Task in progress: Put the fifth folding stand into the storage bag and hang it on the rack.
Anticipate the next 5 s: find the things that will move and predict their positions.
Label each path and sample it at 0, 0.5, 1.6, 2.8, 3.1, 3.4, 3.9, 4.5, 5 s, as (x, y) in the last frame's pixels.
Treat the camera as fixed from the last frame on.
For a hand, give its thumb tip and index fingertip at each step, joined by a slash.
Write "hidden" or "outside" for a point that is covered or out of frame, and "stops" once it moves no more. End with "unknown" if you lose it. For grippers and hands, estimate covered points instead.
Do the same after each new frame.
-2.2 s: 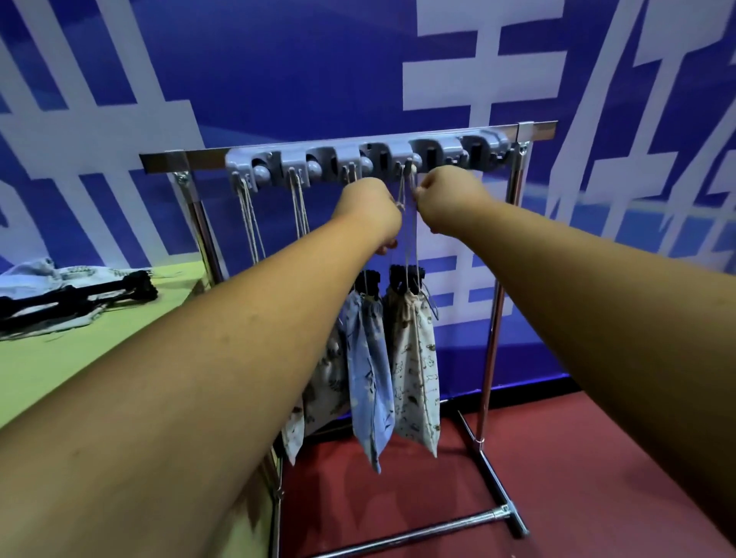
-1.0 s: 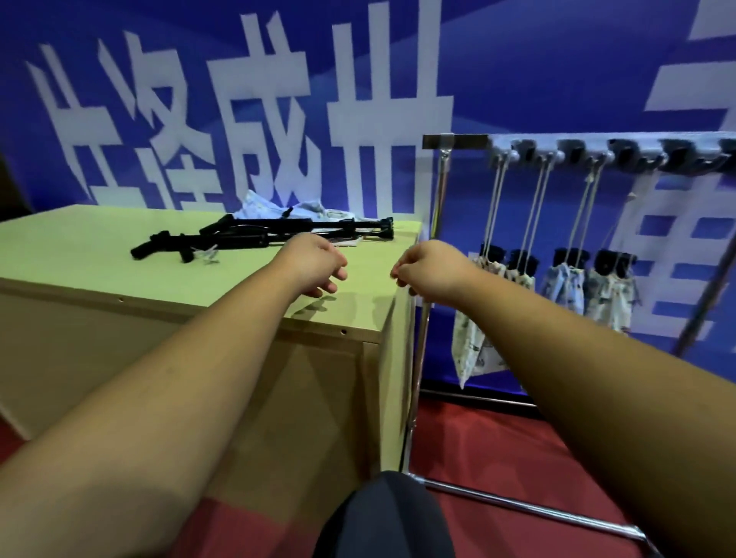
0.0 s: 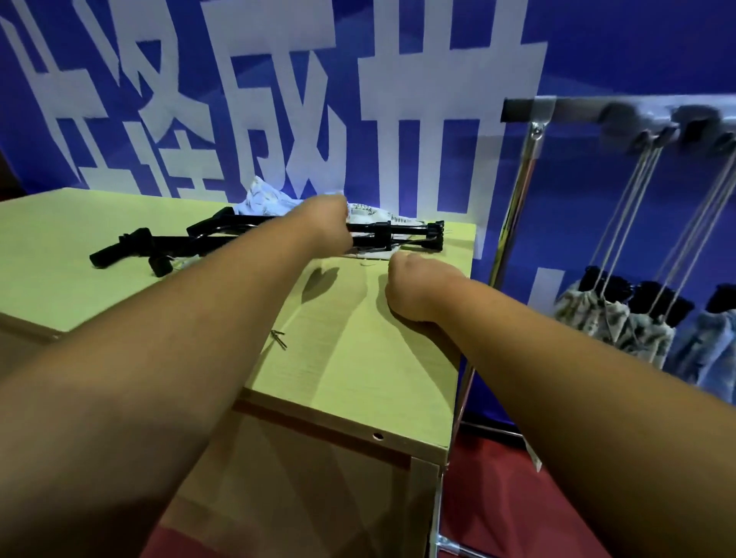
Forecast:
white leaf-print drawstring bag: (374, 215) (374, 215) (374, 215) (396, 189) (402, 177) (390, 167) (501, 174) (395, 378) (372, 498)
black folding stand with T-handle and hose: (224, 245) (224, 245) (244, 249) outside stops
black folding stand with T-handle: (357, 228) (288, 226) (263, 236) (319, 252) stops
left hand: (339, 240)/(343, 226) (355, 254)/(365, 226) (368, 237)/(361, 250) (383, 172)/(392, 138) (393, 117)/(388, 85) (378, 37)/(383, 25) outside (308, 115)/(280, 106) (282, 383)/(249, 389)
right hand: (398, 279)/(399, 260) (394, 259)/(399, 254) (404, 222)/(407, 247) (415, 212)/(432, 224) (431, 211)/(482, 203) (478, 180)/(471, 168) outside (569, 153)/(550, 213) (414, 520)/(415, 480)

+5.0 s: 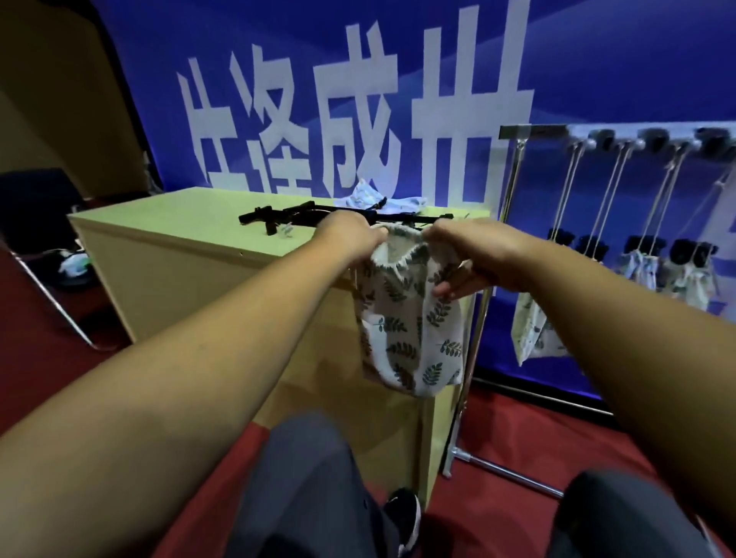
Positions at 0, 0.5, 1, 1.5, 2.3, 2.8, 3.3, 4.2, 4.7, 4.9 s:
white leaf-print drawstring bag: (411, 316) (400, 346) (356, 348) (343, 340) (346, 336) (364, 332) (387, 331) (386, 308) stops
black folding stand with T-handle and hose: (316, 219) (316, 219) (316, 219) (316, 219) (316, 219) (316, 219) (316, 219) (333, 210) (329, 219) (325, 219)
left hand: (385, 227)/(368, 239) (347, 287)/(354, 287) (349, 281)/(348, 295) (355, 280)/(349, 296) (350, 279)/(353, 291) (369, 259)/(363, 280) (365, 265)/(345, 280) (376, 246)/(360, 259) (375, 245)/(363, 257) (375, 247)/(356, 254)
right hand: (427, 239)/(429, 252) (444, 282)/(443, 293) (379, 270)/(397, 292) (362, 256)/(380, 252) (361, 264)/(368, 270) (398, 289)/(409, 281) (416, 254)/(419, 263) (407, 224)/(409, 220) (390, 232)/(393, 226) (380, 234)/(391, 235)

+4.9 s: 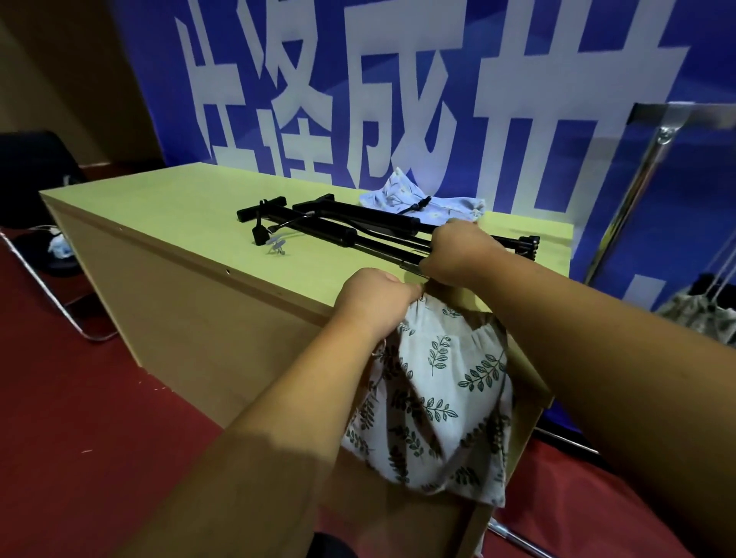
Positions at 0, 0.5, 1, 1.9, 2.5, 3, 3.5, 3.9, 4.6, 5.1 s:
white leaf-print drawstring bag: (435, 397) (435, 402) (435, 397) (565, 543) outside outside stops
black folding stand with T-handle and hose: (348, 237) (345, 238) (344, 238) (340, 238) (340, 238) (340, 238) (340, 238) (348, 234) (387, 178) (579, 49)
left hand: (422, 287)/(393, 301) (415, 292)/(385, 301) (421, 285)/(390, 307) (643, 447)/(616, 459) (579, 527)/(573, 526) (623, 455)/(643, 481) (447, 277)/(452, 283) (376, 244)/(378, 245) (419, 192)/(428, 191) (680, 72)/(662, 97)
right hand: (427, 260)/(443, 265) (404, 269)/(414, 264) (428, 267)/(436, 262) (640, 437)/(619, 457) (616, 537)/(600, 527) (630, 424)/(611, 407) (504, 271)/(503, 259) (425, 261)/(440, 260) (514, 274)/(503, 233) (691, 346)/(721, 342)

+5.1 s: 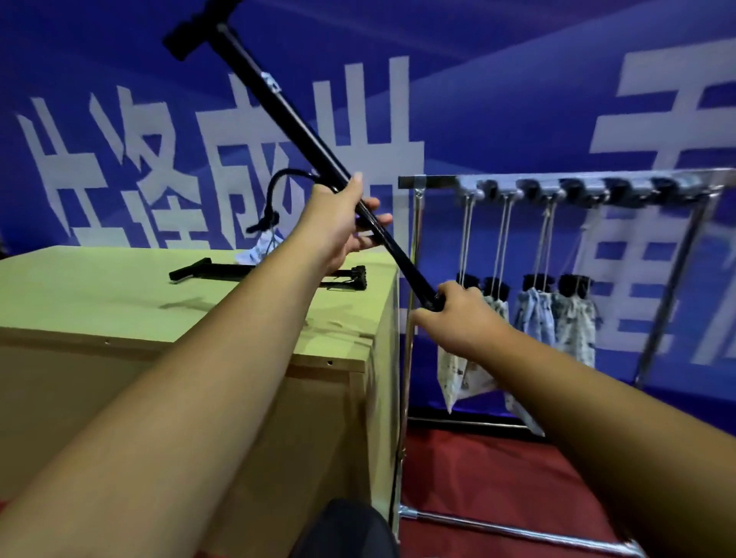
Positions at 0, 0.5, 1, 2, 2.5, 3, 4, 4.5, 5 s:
black folding stand with T-handle and hose: (324, 164) (414, 206) (481, 300) (490, 412) (487, 417) (479, 438) (484, 466) (498, 480) (510, 484)
left hand: (359, 180)/(360, 189) (443, 237)/(437, 240) (477, 368)/(477, 353) (465, 417)/(470, 418) (463, 391)/(463, 394) (450, 376)/(453, 376) (454, 381)/(455, 377) (463, 393)/(458, 388) (474, 393)/(463, 387)
right hand: (411, 310)/(433, 306) (478, 333)/(483, 333) (499, 279)/(486, 265) (482, 354)/(481, 364) (474, 363)/(477, 370) (467, 387)/(465, 397) (446, 425)/(462, 431) (452, 437)/(470, 443) (458, 437)/(473, 443)

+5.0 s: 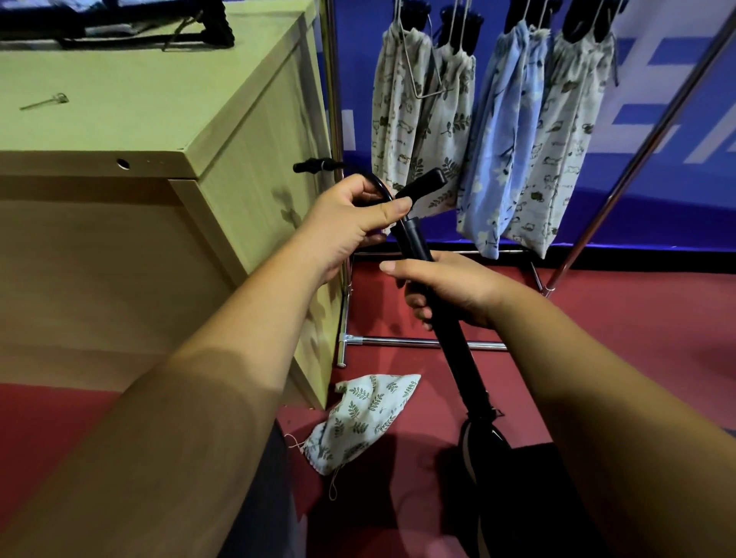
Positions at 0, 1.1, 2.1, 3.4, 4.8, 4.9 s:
white leaf-print drawstring bag: (359, 420) (359, 420) (361, 418) (378, 389) (341, 333) (344, 330)
black folding stand with T-handle and hose: (446, 316) (446, 301) (440, 425) (455, 399) (424, 329) (425, 328)
left hand: (407, 207)/(392, 200) (409, 212)/(397, 221) (378, 386)/(365, 399) (402, 307)/(386, 310) (340, 239)/(348, 255) (341, 247)/(347, 261)
right hand: (380, 269)/(403, 275) (391, 253)/(397, 244) (410, 382)/(412, 389) (422, 317)/(421, 317) (383, 245)/(388, 252) (388, 245)/(393, 256)

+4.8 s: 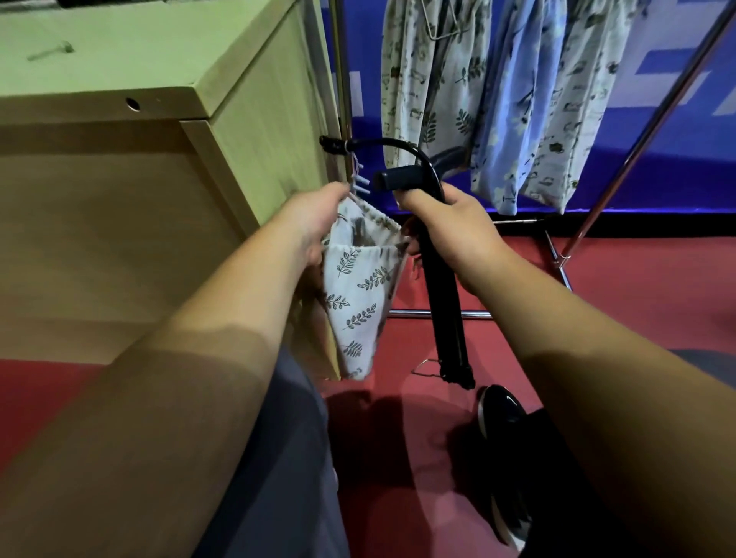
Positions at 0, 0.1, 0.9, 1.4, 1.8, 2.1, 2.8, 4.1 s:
white leaf-print drawstring bag: (359, 282) (361, 283) (363, 255) (377, 259) (387, 258) (399, 263) (413, 274) (443, 271)
black folding stand with T-handle and hose: (442, 282) (442, 280) (481, 307) (510, 314) (523, 319) (520, 317) (517, 314) (516, 323)
left hand: (353, 197)/(361, 212) (353, 205)/(361, 219) (343, 185)/(356, 202) (364, 219)/(361, 203) (364, 198)/(368, 195) (368, 208)/(379, 201) (417, 210)/(426, 214) (448, 231)/(453, 234)
right hand: (398, 196)/(403, 204) (403, 196)/(408, 208) (429, 222)/(433, 233) (448, 240)/(455, 245) (464, 234)/(468, 247) (447, 243)/(453, 254) (439, 268)/(452, 280) (427, 264)/(453, 282)

